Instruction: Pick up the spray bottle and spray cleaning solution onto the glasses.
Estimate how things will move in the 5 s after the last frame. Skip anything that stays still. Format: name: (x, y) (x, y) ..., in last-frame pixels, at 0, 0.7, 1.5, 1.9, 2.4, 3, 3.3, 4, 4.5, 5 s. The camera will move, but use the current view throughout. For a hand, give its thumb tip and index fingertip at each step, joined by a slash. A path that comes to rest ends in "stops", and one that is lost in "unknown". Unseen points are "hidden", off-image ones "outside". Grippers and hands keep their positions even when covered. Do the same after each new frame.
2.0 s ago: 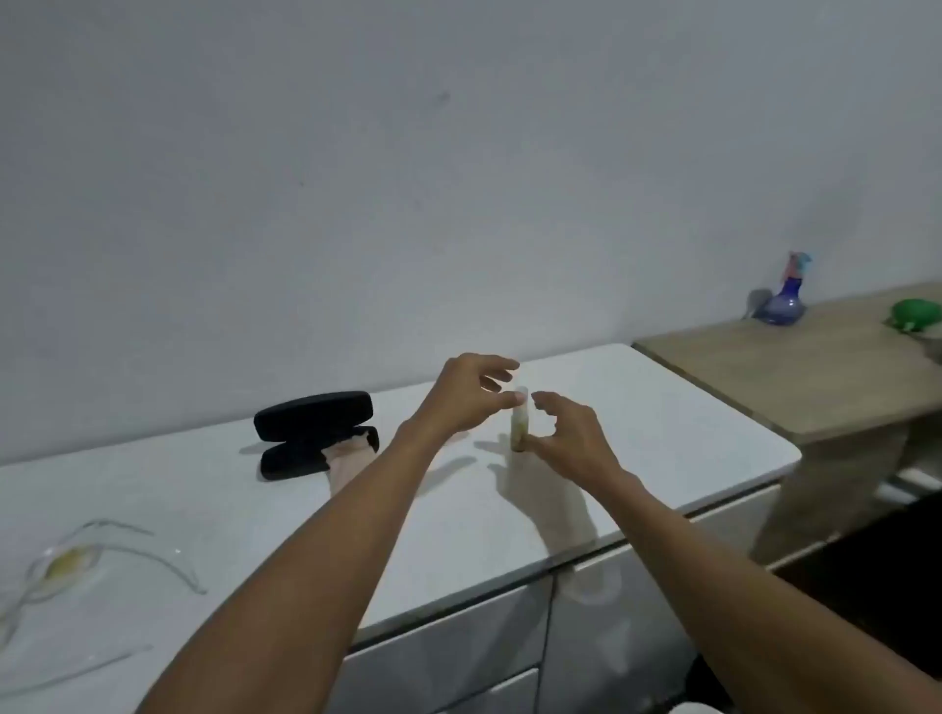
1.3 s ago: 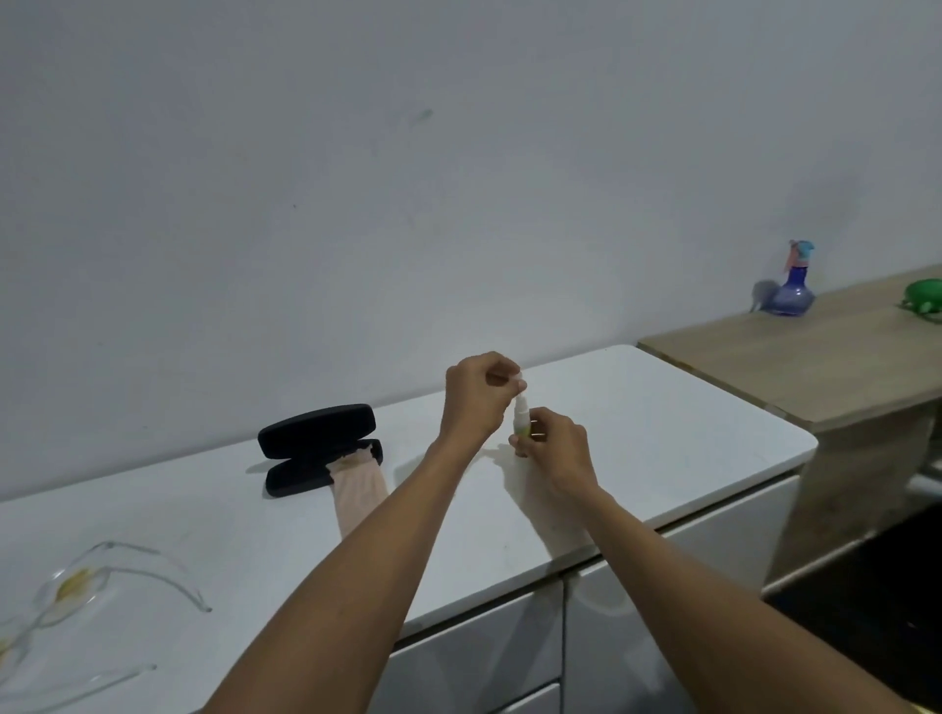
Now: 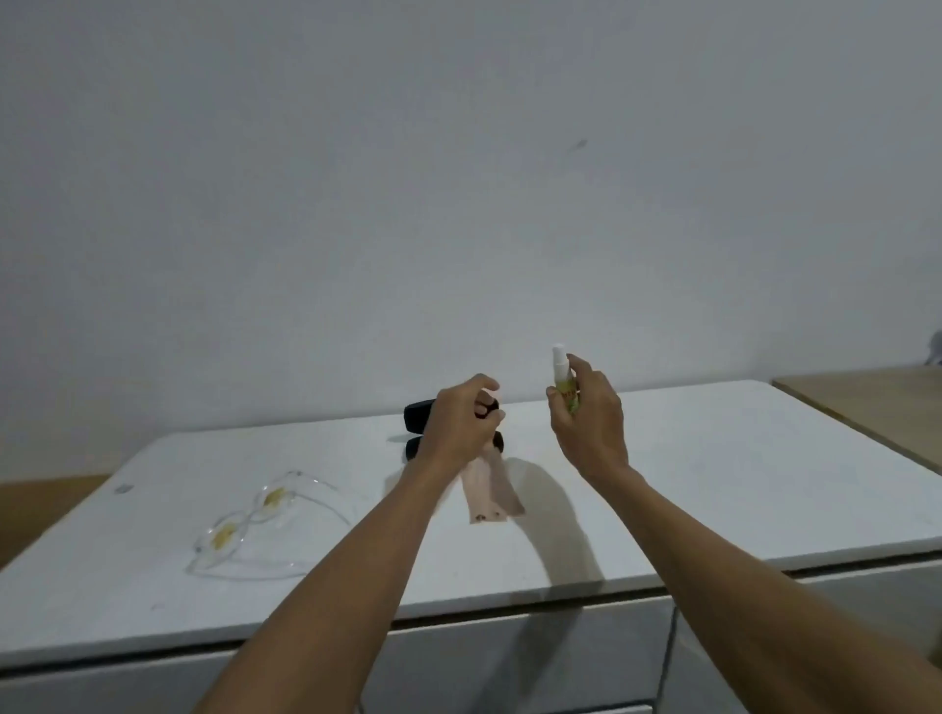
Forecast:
small spray bottle with green label: (564, 378) (336, 434) (388, 427) (396, 458) (325, 462) (327, 449) (279, 457) (349, 437) (343, 437) (304, 447)
clear-framed glasses: (253, 520) (253, 520) (277, 495) (278, 468) (292, 438) (290, 435) (285, 432) (273, 421) (291, 411) (304, 402)
left hand: (499, 415)/(498, 393) (201, 558)/(216, 530) (208, 533)/(228, 520) (203, 492)/(210, 480) (221, 458)/(220, 449) (215, 455)/(211, 447) (216, 450)/(213, 443) (195, 445)/(191, 438) (212, 432)/(205, 424) (227, 421)/(220, 412)
right hand: (556, 390)/(564, 360) (333, 447)/(329, 388) (384, 443)/(377, 386) (389, 451)/(381, 428) (316, 461)/(304, 427) (322, 442)/(314, 416) (274, 456)/(263, 414) (340, 422)/(335, 400) (344, 419)/(329, 402) (302, 428)/(290, 414)

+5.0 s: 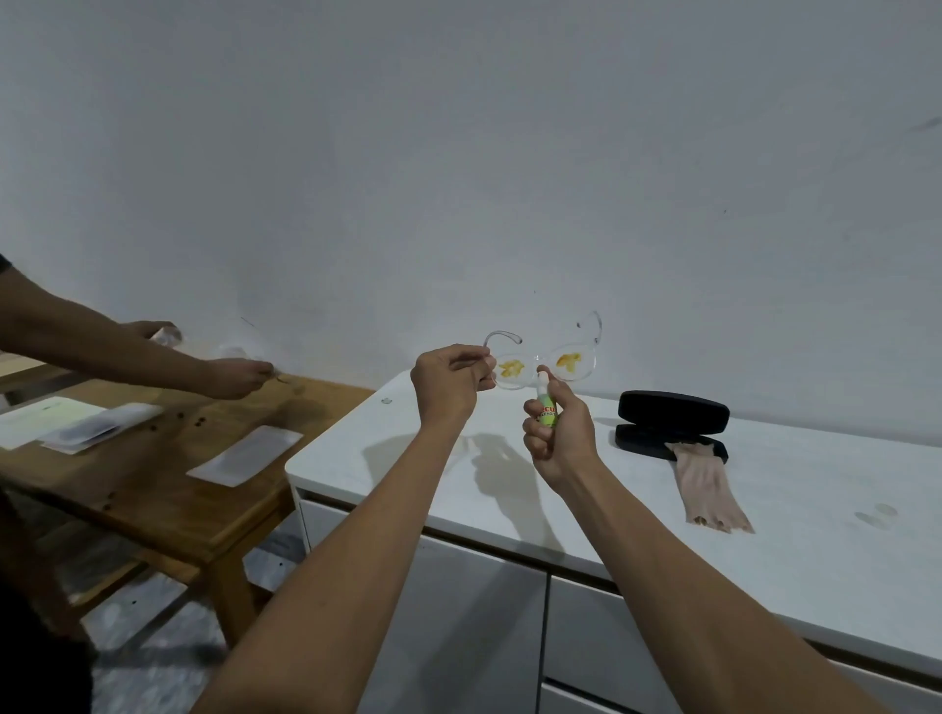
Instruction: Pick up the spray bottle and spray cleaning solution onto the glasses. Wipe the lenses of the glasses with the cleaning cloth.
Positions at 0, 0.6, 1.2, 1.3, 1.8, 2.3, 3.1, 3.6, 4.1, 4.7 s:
small spray bottle with green label: (546, 402) (676, 397) outside outside outside outside stops
clear-framed glasses: (540, 364) (552, 383) (671, 412) (671, 414) (669, 415) (615, 410) (602, 416) (589, 405) (599, 390) (582, 409)
beige cleaning cloth: (709, 489) (709, 489) (709, 489) (709, 489) (709, 489) (700, 488) (698, 478) (631, 437) (613, 397) (617, 427)
left hand: (490, 365)/(485, 356) (504, 381)/(502, 375) (616, 401)/(619, 396) (618, 402)/(622, 398) (616, 403)/(617, 398) (564, 403)/(568, 397) (552, 414)/(552, 408) (538, 403)/(540, 398) (546, 387)/(542, 382) (527, 406)/(525, 401)
right hand: (545, 385)/(536, 370) (666, 394)/(665, 386) outside outside (934, 478)/outside (713, 485)/(691, 481) (693, 502)/(686, 504) (641, 413)/(629, 420) (618, 372)/(621, 378) (619, 409)/(623, 406)

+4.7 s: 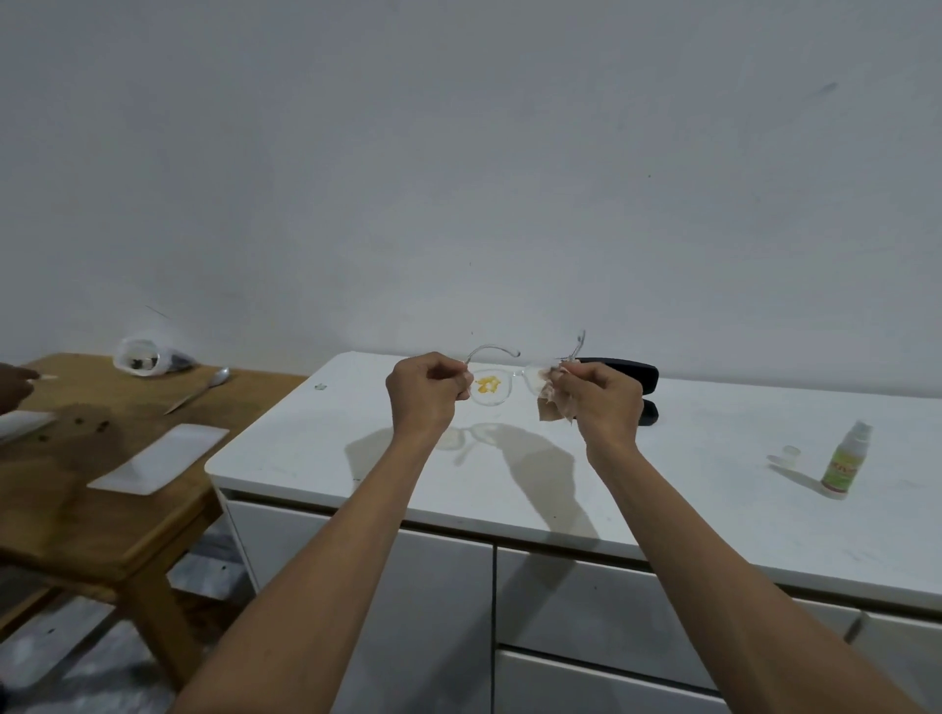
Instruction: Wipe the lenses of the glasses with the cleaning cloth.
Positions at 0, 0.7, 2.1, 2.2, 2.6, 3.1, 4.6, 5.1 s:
clear-framed glasses: (520, 380) (523, 374) (546, 381) (545, 381) (546, 382) (547, 374) (523, 366) (532, 357)
beige cleaning cloth: (553, 395) (543, 391) (577, 387) (576, 392) (555, 404) (558, 380) (494, 390) (497, 389)
left hand: (465, 381)/(462, 376) (470, 375)/(464, 369) (496, 375)/(490, 373) (492, 376)/(487, 373) (493, 377)/(490, 375) (498, 377)/(495, 375) (467, 373)/(466, 373) (478, 369)/(479, 368)
right hand: (555, 377)/(559, 373) (541, 378)/(548, 380) (573, 375)/(586, 375) (570, 377)/(580, 378) (560, 377)/(567, 378) (555, 361)/(569, 361) (494, 371)/(499, 372) (488, 374)/(493, 368)

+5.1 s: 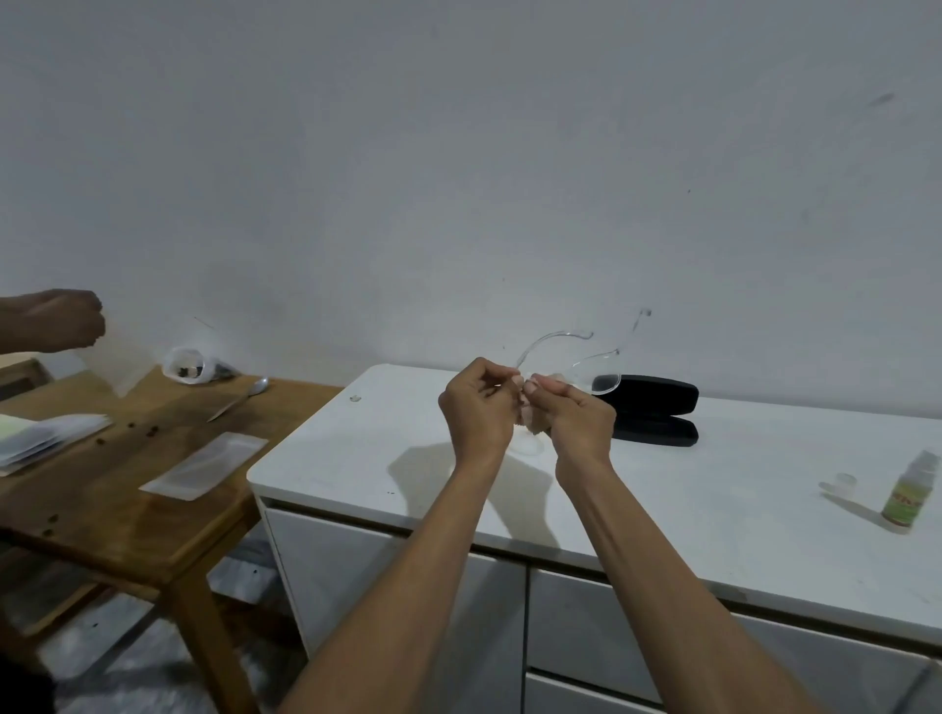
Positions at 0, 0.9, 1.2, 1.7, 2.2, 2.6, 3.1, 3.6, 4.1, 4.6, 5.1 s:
clear-framed glasses: (567, 375) (575, 379) (581, 378) (589, 377) (587, 378) (591, 361) (590, 358) (584, 372) (589, 368) (557, 373) (481, 401)
beige cleaning cloth: (531, 408) (527, 415) (535, 412) (545, 406) (546, 417) (546, 388) (555, 384) (544, 408) (548, 398) (545, 409) (606, 416)
left hand: (512, 386)/(513, 385) (511, 382)/(509, 384) (517, 390)/(517, 392) (523, 384)/(520, 388) (524, 387)/(521, 392) (527, 376)/(528, 378) (532, 376)/(530, 379) (520, 380)/(517, 382) (526, 385)/(526, 387) (502, 379)/(499, 388) (445, 403)/(444, 405)
right hand: (522, 392)/(527, 386) (530, 400)/(526, 404) (528, 397)/(528, 393) (547, 391)/(551, 380) (551, 401)/(554, 391) (544, 379)/(549, 362) (563, 381)/(563, 363) (546, 395)/(543, 381) (548, 388)/(546, 378) (551, 405)/(545, 397) (613, 385)/(618, 375)

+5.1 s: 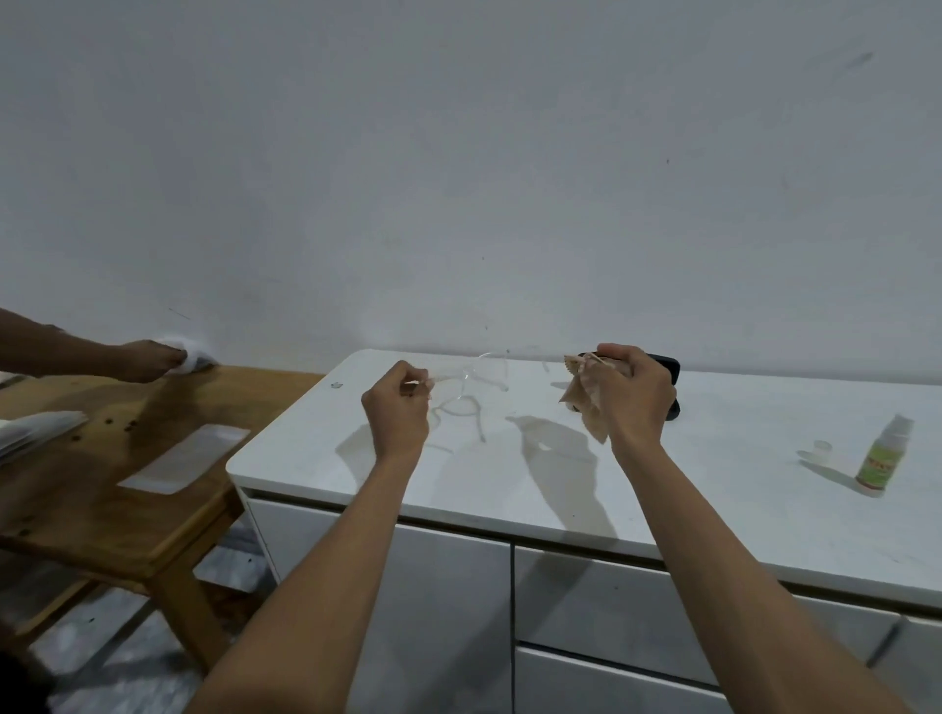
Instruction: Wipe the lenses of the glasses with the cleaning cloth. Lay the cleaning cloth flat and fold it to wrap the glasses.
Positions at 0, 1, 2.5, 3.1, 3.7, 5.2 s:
clear-framed glasses: (459, 383) (437, 414) stops
beige cleaning cloth: (586, 393) (576, 385) (645, 394) (628, 469) stops
left hand: (425, 386)/(424, 389) (434, 376)/(444, 346) (591, 339)/(591, 339) (600, 493)/(581, 497) (588, 434)/(584, 430) (387, 446)/(419, 431)
right hand: (593, 362)/(597, 352) (596, 335)/(593, 340) (693, 347)/(688, 341) (662, 471)/(676, 493) (640, 434)/(633, 432) (514, 432)/(483, 430)

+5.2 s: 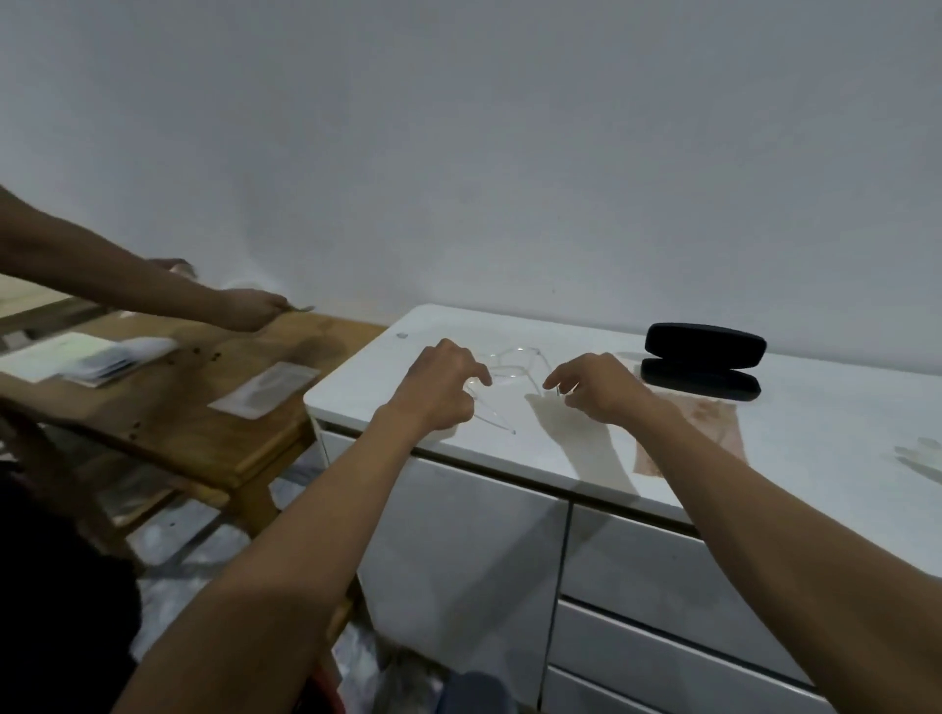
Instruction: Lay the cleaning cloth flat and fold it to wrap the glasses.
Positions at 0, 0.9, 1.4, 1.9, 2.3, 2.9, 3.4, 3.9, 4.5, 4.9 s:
clear-framed glasses: (497, 368) (632, 368) (701, 427) stops
beige cleaning cloth: (695, 434) (695, 434) (695, 434) (695, 434) (685, 446) (687, 443) (690, 451) (688, 454) (692, 455) (692, 431)
left hand: (457, 394)/(488, 383) (584, 342)/(594, 331) (649, 373)/(655, 363) (619, 389)/(647, 355) (629, 389)/(638, 386) (641, 392)/(643, 390) (618, 388)/(653, 405) (596, 395)/(608, 387) (648, 463)/(649, 464) (641, 413)/(655, 418)
right hand: (582, 394)/(550, 390) (718, 333)/(696, 327) (790, 380)/(766, 374) (808, 411)/(771, 376) (751, 408)/(736, 402) (733, 407)/(736, 403) (773, 420)/(743, 426) (787, 438)/(772, 428) (747, 487)/(742, 486) (746, 423)/(740, 426)

